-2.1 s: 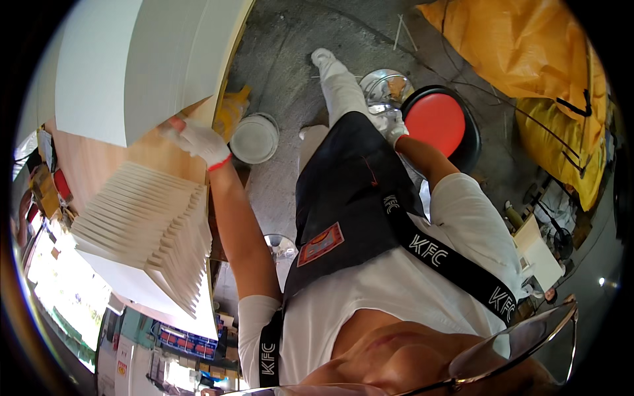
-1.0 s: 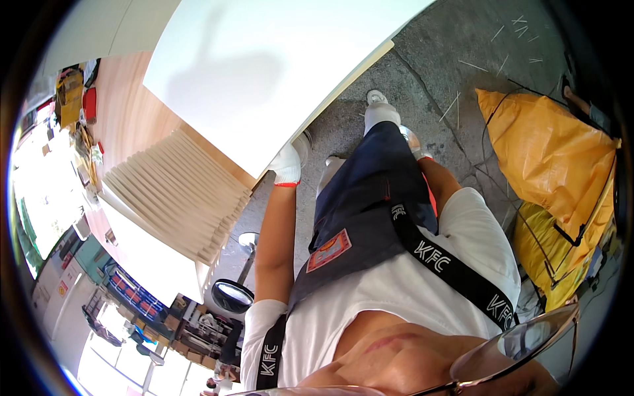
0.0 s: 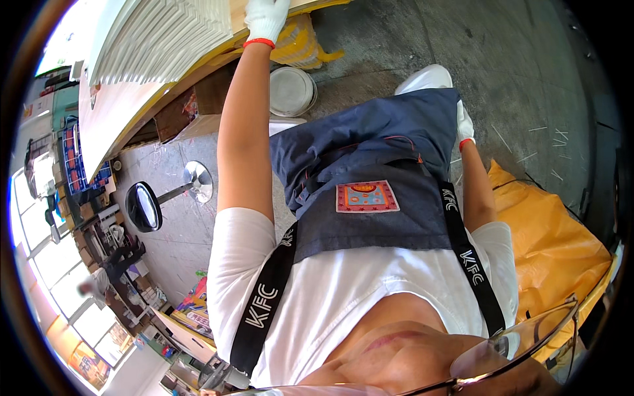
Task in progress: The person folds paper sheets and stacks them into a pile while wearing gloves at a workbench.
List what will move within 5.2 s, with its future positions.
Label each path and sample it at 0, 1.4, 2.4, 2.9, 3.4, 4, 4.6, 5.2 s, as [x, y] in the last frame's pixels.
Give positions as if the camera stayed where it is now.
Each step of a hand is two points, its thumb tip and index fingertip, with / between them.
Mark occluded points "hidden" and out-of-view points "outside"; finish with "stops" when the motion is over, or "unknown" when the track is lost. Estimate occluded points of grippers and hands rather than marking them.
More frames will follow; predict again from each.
right hand: [458, 101]/[457, 105] [500, 40]/[493, 37] unknown

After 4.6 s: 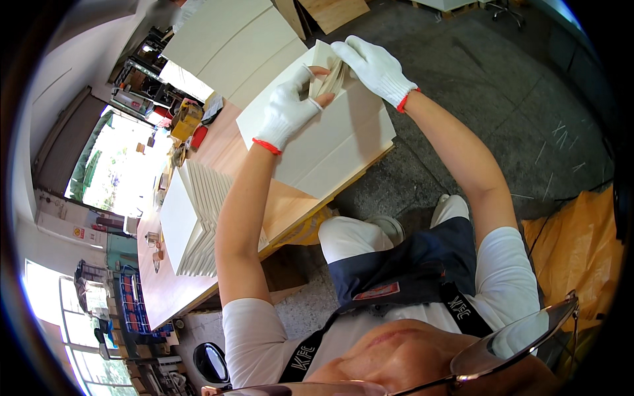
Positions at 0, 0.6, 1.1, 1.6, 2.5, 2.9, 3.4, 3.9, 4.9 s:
left hand: [329, 92]/[325, 74] [319, 85]/[329, 78] [327, 97]/[330, 73] [324, 87]/[329, 67] [334, 90]/[330, 69] [333, 88]/[331, 73] [324, 84]/[332, 68] [327, 86]/[336, 69] [334, 93]/[338, 74]
right hand: [337, 46]/[348, 60] [338, 51]/[351, 61] [341, 51]/[357, 64] [349, 77]/[369, 71] [344, 50]/[350, 60] [345, 52]/[354, 61] [344, 53]/[351, 60] [355, 66]/[373, 72] [354, 54]/[365, 60]

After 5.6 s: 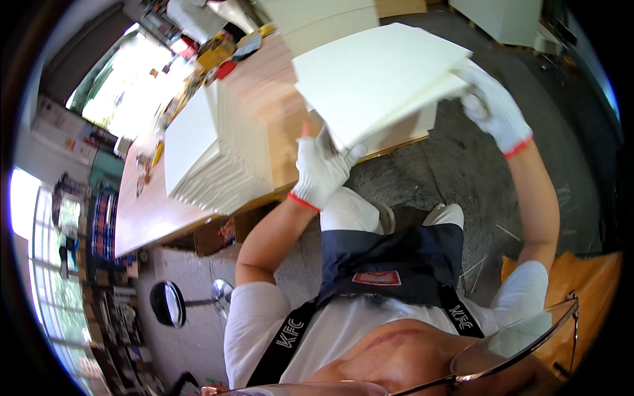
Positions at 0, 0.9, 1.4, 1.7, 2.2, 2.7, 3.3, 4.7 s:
batch of white paper sheets: [376, 79] [183, 129] stops
left hand: [301, 122]/[345, 113] [184, 150]/[184, 143] [171, 214]/[194, 193] [307, 297]/[312, 278] [321, 326]/[321, 318] [319, 348]/[319, 335] [318, 334]/[313, 331] [340, 266]/[333, 259]
right hand: [464, 71]/[451, 66] [405, 118]/[380, 125] [378, 148]/[361, 160] [303, 236]/[299, 247] [273, 319]/[279, 319] [285, 344]/[294, 346] [291, 325]/[300, 331] [285, 305]/[291, 310]

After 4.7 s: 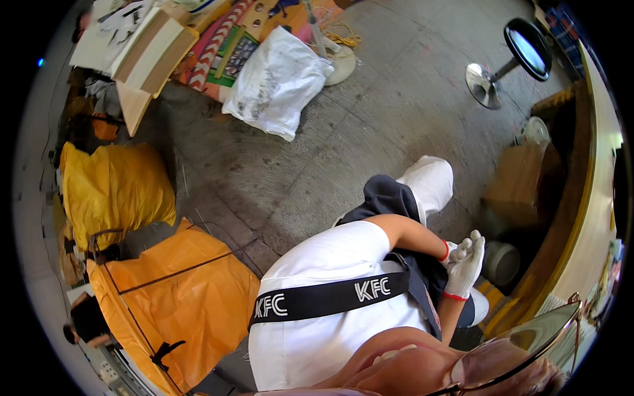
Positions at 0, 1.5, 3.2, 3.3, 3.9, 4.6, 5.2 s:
left hand: [449, 272]/[456, 267] [475, 391]/[473, 394] outside outside outside outside outside
right hand: [484, 238]/[475, 233] outside outside stops

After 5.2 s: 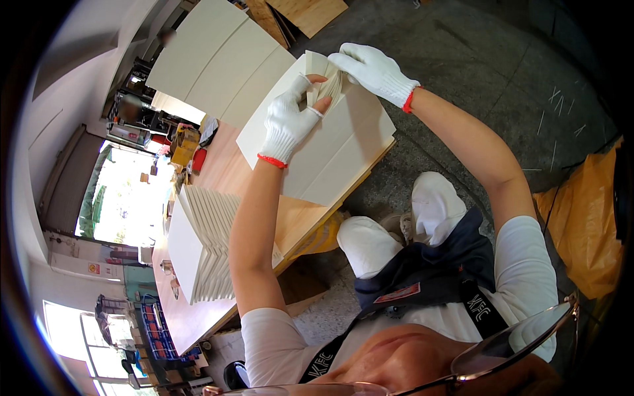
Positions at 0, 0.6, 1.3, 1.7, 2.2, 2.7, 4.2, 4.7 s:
batch of white paper sheets: [280, 107] [281, 107] [282, 105] [281, 105] [282, 105] [283, 104] [284, 114] [332, 135]
left hand: [329, 102]/[321, 83] [313, 94]/[310, 66] [321, 83]/[317, 63] [319, 82]/[324, 77] [333, 94]/[327, 80] [327, 88]/[332, 75] [353, 105]/[345, 71] [292, 187]/[311, 174]
right hand: [333, 57]/[350, 69] [333, 60]/[352, 70] [344, 63]/[363, 70] [333, 62]/[346, 66] [338, 58]/[349, 67] [337, 56]/[349, 66] [338, 62]/[339, 73] [410, 67]/[402, 78]

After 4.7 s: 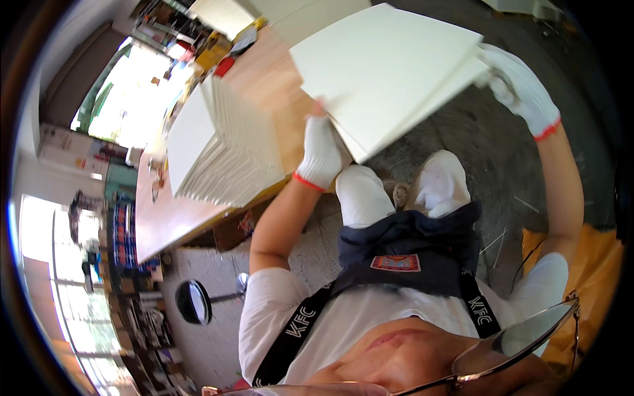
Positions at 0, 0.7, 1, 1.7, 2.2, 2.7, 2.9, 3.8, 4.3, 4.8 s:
batch of white paper sheets: [386, 74] [180, 117] [182, 121] [182, 126] [187, 125] stops
left hand: [333, 102]/[353, 99] [177, 136]/[176, 131] [178, 140]/[178, 136] [170, 147]/[181, 140] [174, 197]/[170, 179] [378, 34]/[383, 32] [384, 38]/[386, 34] [395, 38]/[391, 19] [396, 47]/[395, 28] [390, 38]/[396, 28]
right hand: [484, 51]/[471, 55] [470, 73]/[447, 80] [470, 74]/[449, 82] [467, 76]/[448, 81] [476, 77]/[461, 81] [414, 37]/[436, 45] [411, 32]/[433, 31] [417, 10]/[414, 19] stops

